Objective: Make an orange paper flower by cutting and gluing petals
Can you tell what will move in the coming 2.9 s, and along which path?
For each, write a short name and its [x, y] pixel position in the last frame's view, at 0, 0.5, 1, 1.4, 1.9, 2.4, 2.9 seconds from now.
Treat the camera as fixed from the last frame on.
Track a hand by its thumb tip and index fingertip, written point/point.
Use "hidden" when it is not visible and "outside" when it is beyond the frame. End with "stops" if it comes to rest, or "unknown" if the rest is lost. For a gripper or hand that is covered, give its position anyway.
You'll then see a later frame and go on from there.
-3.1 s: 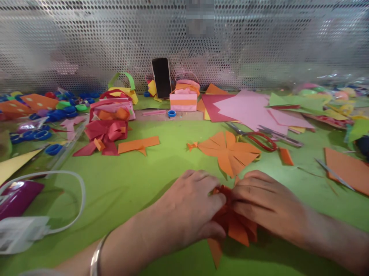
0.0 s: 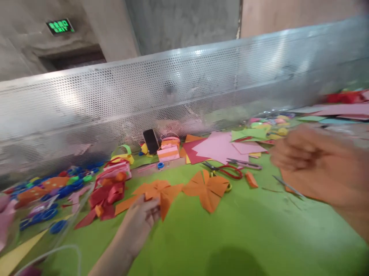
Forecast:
orange paper flower with folded petals: [160, 194] [154, 188] [162, 199] [174, 206] [177, 208] [184, 212] [186, 213]
left hand: [163, 203]/[158, 196] [155, 198]/[150, 192] [170, 209]/[168, 198] [181, 211]/[180, 204] [181, 221]/[181, 216] [184, 231]/[183, 233] [185, 227]/[184, 228]

